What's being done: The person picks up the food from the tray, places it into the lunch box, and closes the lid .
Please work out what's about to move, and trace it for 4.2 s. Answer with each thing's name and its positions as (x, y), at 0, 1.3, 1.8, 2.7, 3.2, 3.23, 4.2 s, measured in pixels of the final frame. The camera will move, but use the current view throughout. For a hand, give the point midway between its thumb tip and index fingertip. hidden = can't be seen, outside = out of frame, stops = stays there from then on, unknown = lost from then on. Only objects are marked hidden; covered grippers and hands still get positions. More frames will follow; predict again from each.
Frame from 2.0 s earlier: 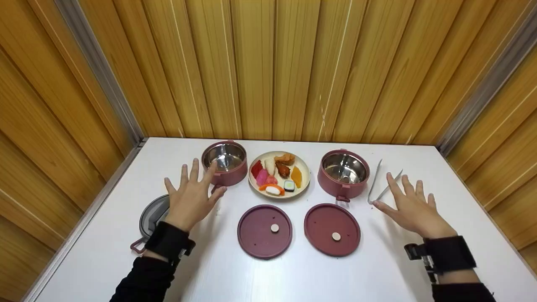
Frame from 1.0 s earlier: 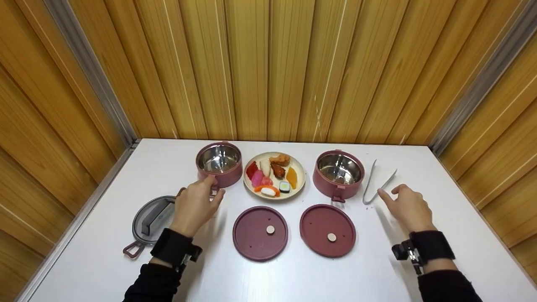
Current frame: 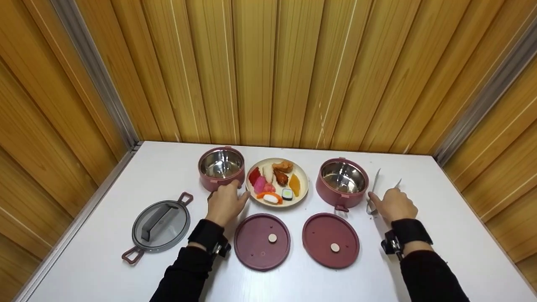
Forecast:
metal tongs: (380, 190) (381, 188) (380, 188) (382, 186) (387, 186) (387, 186) (396, 180)
right hand: (385, 202) (386, 206) (388, 207) (392, 204) (399, 201) (400, 201) (409, 194)

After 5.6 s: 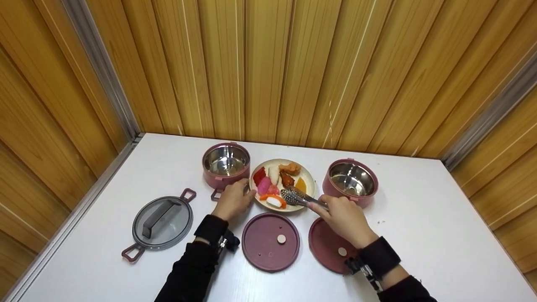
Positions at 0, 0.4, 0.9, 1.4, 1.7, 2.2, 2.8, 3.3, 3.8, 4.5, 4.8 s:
metal tongs: (300, 199) (297, 201) (292, 203) (292, 202) (291, 202) (291, 202) (292, 202) (293, 200) (297, 199) (310, 191) (316, 187)
orange salmon sushi: (273, 200) (273, 200) (273, 199) (273, 198) (273, 198) (274, 198) (275, 197) (276, 195) (279, 193) (292, 182) (298, 179)
right hand: (320, 211) (313, 213) (308, 216) (309, 213) (306, 212) (306, 213) (308, 213) (311, 213) (313, 211) (325, 202) (332, 199)

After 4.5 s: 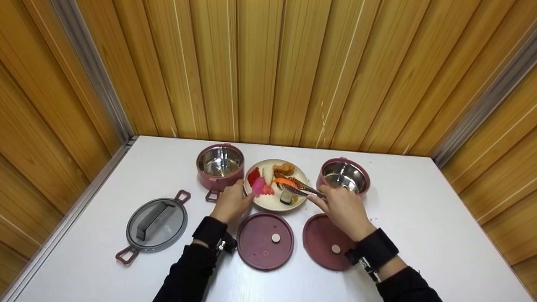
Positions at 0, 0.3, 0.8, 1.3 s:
metal tongs: (304, 190) (309, 186) (324, 180) (348, 177)
orange salmon sushi: (286, 182) (292, 179) (308, 172) (331, 167)
left hand: (254, 191) (254, 189) (279, 180) (313, 179)
right hand: (318, 201) (325, 197) (342, 193) (362, 189)

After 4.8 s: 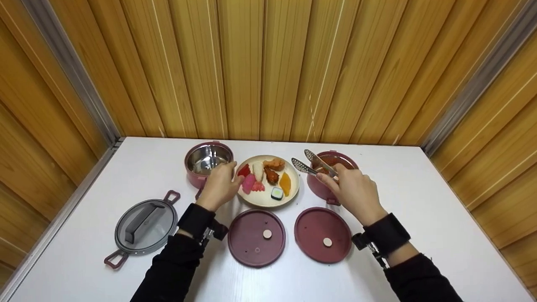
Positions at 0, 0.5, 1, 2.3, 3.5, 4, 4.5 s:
metal tongs: hidden (297, 174) (291, 179) (285, 178) (288, 172) (298, 166) (312, 164)
dark brown chicken drumstick: (272, 176) (272, 176) (272, 176) (273, 173) (275, 167) (284, 160) (298, 158)

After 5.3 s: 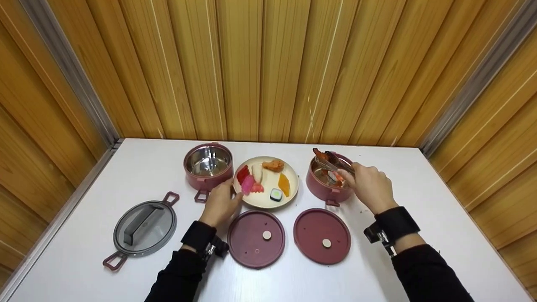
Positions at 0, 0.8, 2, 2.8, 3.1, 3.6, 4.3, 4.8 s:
metal tongs: (336, 164) (339, 175) (338, 177) (335, 168) (321, 164) (291, 168) (270, 176) (268, 177)
dark brown chicken drumstick: (321, 156) (329, 169) (328, 173) (328, 178) stops
right hand: (351, 177) (356, 188) (355, 191) (352, 181) (341, 178) (307, 182) (284, 186) (282, 187)

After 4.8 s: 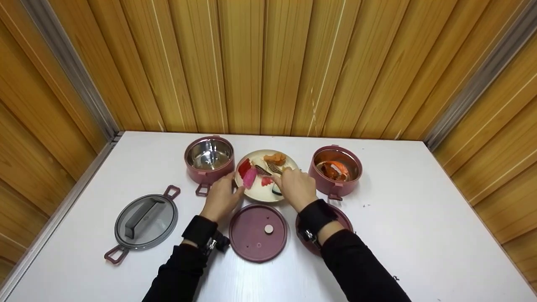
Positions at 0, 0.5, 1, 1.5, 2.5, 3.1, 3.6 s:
metal tongs: (270, 170) (270, 171) (270, 171) (271, 169) (280, 163) (294, 156) (321, 150)
white shrimp sushi with red tail: (263, 168) (262, 167) (263, 166) (264, 164) (272, 159) (284, 150) (313, 143)
left hand: (245, 182) (245, 182) (245, 182) (246, 181) (247, 182) (262, 174) (297, 170)
right hand: (284, 180) (284, 180) (284, 178) (287, 178) (297, 175) (312, 169) (339, 163)

